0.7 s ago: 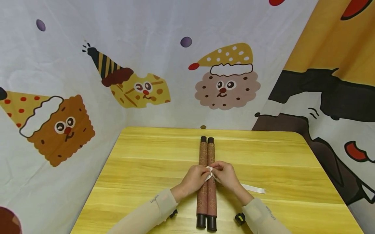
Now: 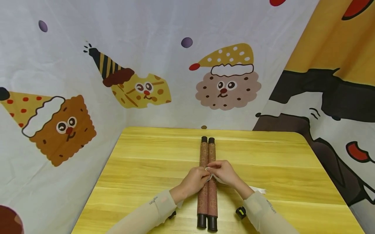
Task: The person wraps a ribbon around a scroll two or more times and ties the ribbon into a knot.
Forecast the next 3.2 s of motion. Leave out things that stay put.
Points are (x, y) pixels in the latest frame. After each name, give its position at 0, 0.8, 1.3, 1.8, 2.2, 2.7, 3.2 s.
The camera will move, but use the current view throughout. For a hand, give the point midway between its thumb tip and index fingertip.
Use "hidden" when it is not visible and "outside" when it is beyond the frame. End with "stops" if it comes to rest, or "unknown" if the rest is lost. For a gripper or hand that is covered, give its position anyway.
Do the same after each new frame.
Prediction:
left hand: (212, 178) (206, 177) (199, 175) (197, 176) stops
right hand: (208, 168) (211, 165) (214, 163) (218, 161) (220, 161) (222, 162) unknown

